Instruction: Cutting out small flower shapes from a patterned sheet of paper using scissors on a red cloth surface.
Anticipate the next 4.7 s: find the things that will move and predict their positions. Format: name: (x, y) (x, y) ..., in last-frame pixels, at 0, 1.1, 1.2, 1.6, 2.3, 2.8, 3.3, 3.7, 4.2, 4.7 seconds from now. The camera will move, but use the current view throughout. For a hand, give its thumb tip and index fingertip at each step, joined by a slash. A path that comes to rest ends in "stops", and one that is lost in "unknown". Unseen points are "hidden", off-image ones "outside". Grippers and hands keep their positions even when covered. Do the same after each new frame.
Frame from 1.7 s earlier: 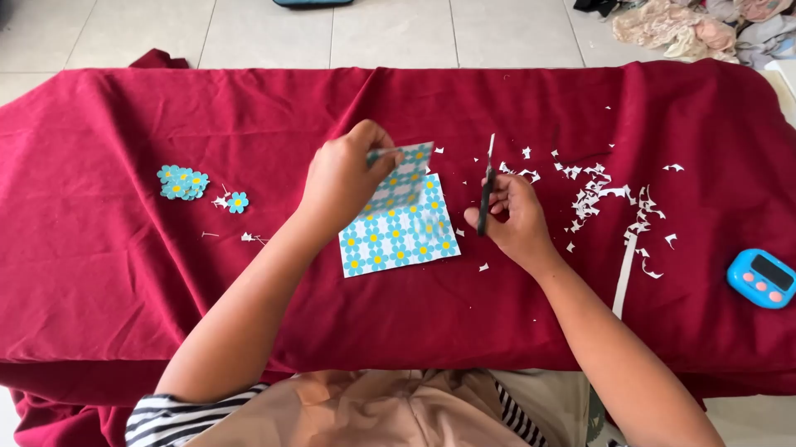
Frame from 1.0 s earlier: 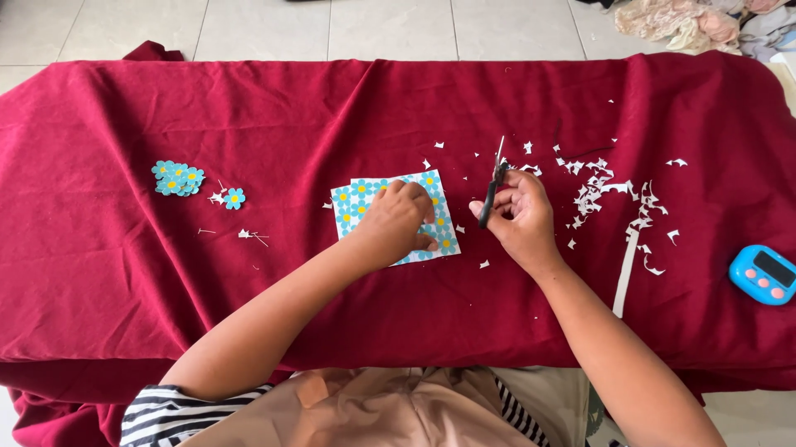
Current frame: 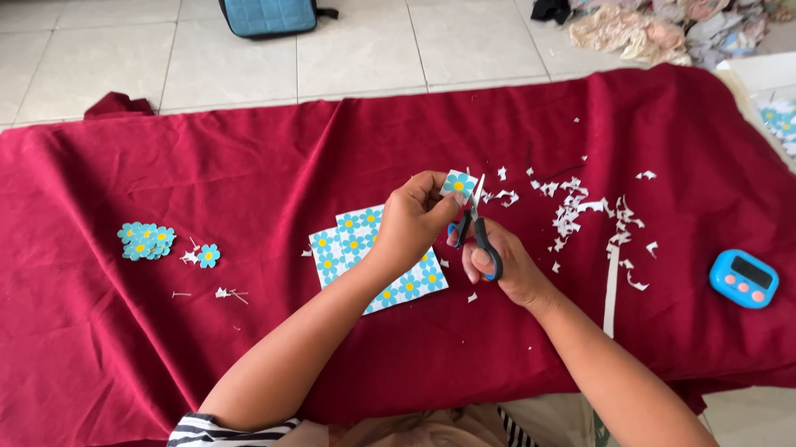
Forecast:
black and blue scissors: (474, 221) (473, 219) (473, 220) (469, 221) (469, 219) (465, 224) (465, 230) (464, 232) (464, 237) (462, 248)
small paper square with one flower: (458, 186) (455, 195) (454, 196) (451, 199) (451, 199) (444, 198) (444, 200) (442, 202) (439, 203) (434, 213)
left hand: (462, 197)/(460, 193) (464, 203)/(468, 203) (462, 205)/(466, 204) (460, 205)/(464, 207) (461, 206)/(461, 210) (450, 200)/(450, 203) (453, 207)/(451, 210) (453, 212)/(450, 214) (445, 215)/(442, 216) (433, 225)/(430, 225)
right hand: (469, 250)/(454, 236) (470, 250)/(459, 238) (469, 251)/(460, 240) (466, 254)/(466, 245) (470, 248)/(465, 246) (458, 256)/(468, 254) (457, 263)/(463, 256) (464, 266)/(462, 260) (466, 275)/(465, 265) (465, 286)/(465, 276)

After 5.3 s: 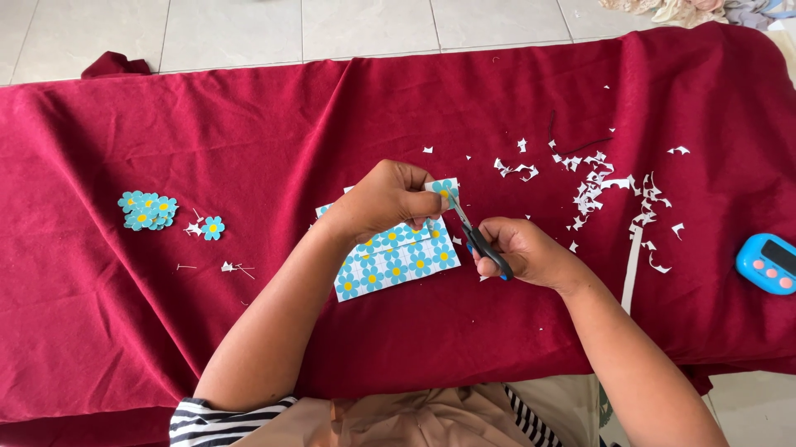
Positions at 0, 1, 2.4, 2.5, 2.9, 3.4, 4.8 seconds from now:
black and blue scissors: (470, 231) (491, 215) (482, 219) (482, 219) (482, 223) (479, 221) (493, 208)
small paper square with one flower: (444, 194) (476, 192) (472, 196) (471, 196) (469, 200) (462, 199) (463, 183)
left hand: (440, 207)/(439, 208) (472, 187)/(466, 190) (467, 188)/(466, 193) (468, 189)/(467, 193) (467, 191)/(464, 193) (457, 192)/(456, 194) (467, 189)/(464, 194)
right hand: (471, 272)/(483, 259) (510, 256)/(482, 246) (483, 254)/(477, 243) (482, 253)/(477, 243) (483, 260)/(478, 250) (477, 260)/(477, 250) (465, 244)/(479, 230)

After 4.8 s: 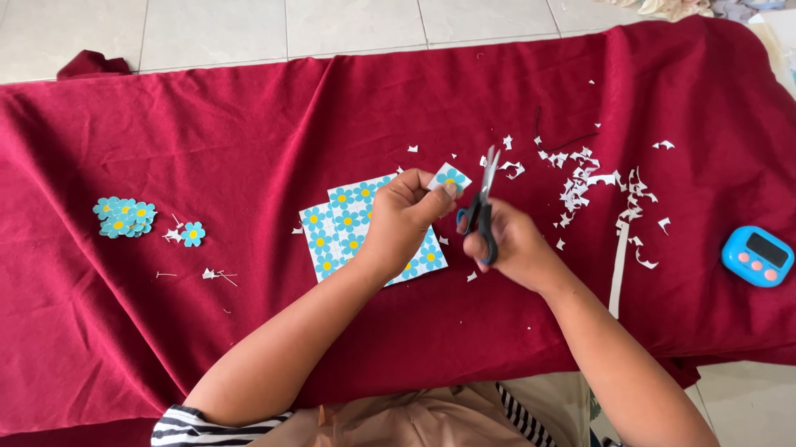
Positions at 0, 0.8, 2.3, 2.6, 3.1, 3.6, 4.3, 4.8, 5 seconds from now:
black and blue scissors: (481, 206) (467, 222) (470, 221) (471, 221) (469, 232) (465, 236) (481, 220) stops
small paper square with one flower: (450, 181) (453, 185) (451, 186) (451, 185) (447, 193) (441, 196) (470, 197) stops
left hand: (454, 188)/(452, 193) (454, 189)/(456, 203) (452, 191)/(456, 203) (449, 193)/(452, 204) (443, 206)/(441, 213) (434, 205)/(434, 212) (466, 204)/(466, 226) (469, 201)/(470, 212) (465, 199)/(466, 211)
right hand: (454, 243)/(468, 229) (454, 266)/(462, 243) (459, 264)/(459, 241) (463, 267)/(462, 245) (473, 281)/(467, 260) (465, 282)/(468, 264) (477, 272)/(480, 254) (464, 264)/(486, 254) (465, 262)/(478, 249)

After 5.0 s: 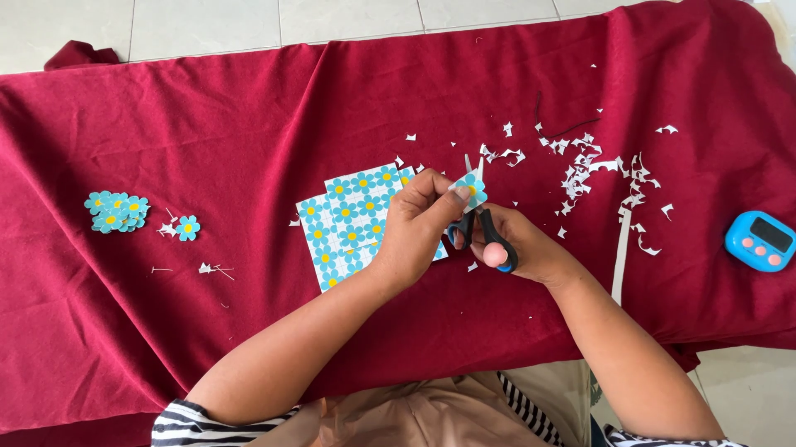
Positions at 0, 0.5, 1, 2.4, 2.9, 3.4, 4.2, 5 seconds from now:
black and blue scissors: (476, 210) (475, 209) (474, 212) (467, 217) (466, 217) (466, 220) (502, 182) (542, 176)
small paper square with one flower: (469, 190) (469, 188) (464, 189) (451, 193) (447, 193) (443, 193) (384, 141) (475, 207)
left hand: (464, 188)/(465, 201) (463, 186)/(464, 203) (460, 185)/(459, 198) (452, 193)/(452, 195) (447, 194)/(447, 195) (442, 197)/(443, 196) (384, 148)/(393, 136) (467, 217)/(467, 219)
right hand: (465, 253)/(477, 240) (471, 251)/(473, 236) (473, 253)/(482, 243) (465, 264)/(463, 241) (468, 264)/(465, 247) (461, 265)/(470, 253) (469, 210)/(484, 196) (487, 208)/(503, 175)

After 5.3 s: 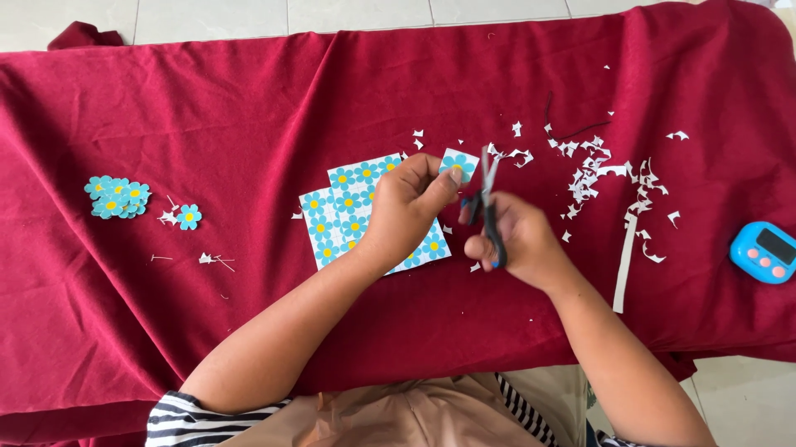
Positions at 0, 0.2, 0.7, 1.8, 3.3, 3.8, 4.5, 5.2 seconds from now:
black and blue scissors: (484, 202) (473, 211) (475, 210) (473, 212) (470, 221) (471, 225) stops
small paper square with one flower: (458, 168) (457, 167) (463, 172) (462, 173) (459, 163) (457, 180) (457, 191) (457, 188)
left hand: (453, 173)/(455, 185) (460, 173)/(461, 188) (458, 177)/(454, 191) (456, 178)/(454, 188) (444, 176)/(446, 184) (442, 193)/(442, 199) (443, 201)/(444, 206) (445, 198)/(444, 204)
right hand: (452, 250)/(470, 221) (451, 262)/(468, 236) (463, 253)/(473, 236) (457, 253)/(471, 241) (457, 263)/(467, 248) (465, 271)/(471, 249) (479, 281)/(468, 255) (470, 278)/(471, 259)

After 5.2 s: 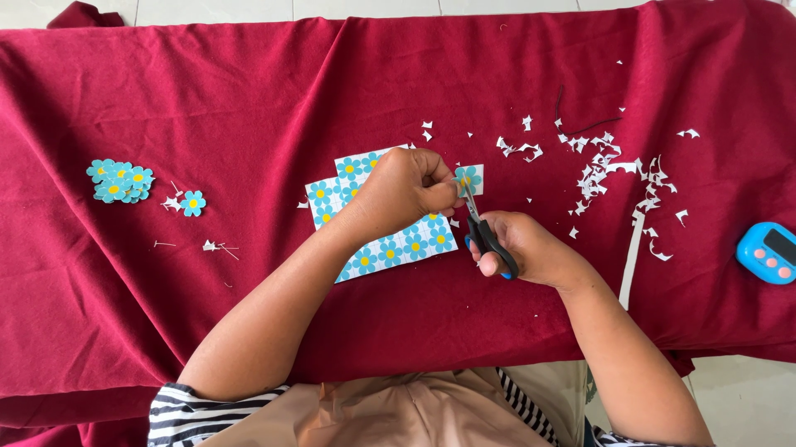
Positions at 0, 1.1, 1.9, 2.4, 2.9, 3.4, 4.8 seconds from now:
black and blue scissors: (476, 222) (508, 187) (560, 186) (554, 188) (495, 202) stops
small paper square with one flower: (466, 181) (467, 150) (485, 190) (488, 198) (481, 182) stops
left hand: (455, 192)/(453, 198) (459, 163)/(461, 170) (480, 190)/(483, 196) (487, 198)/(484, 200) (485, 186)/(486, 179) (487, 185)/(482, 186) (485, 183)/(485, 187)
right hand: (477, 272)/(476, 253) (472, 222)/(486, 203) (501, 205)/(531, 176) (497, 195)/(528, 170) (474, 254)/(478, 207) (479, 263)/(464, 207) (470, 248)/(478, 225)

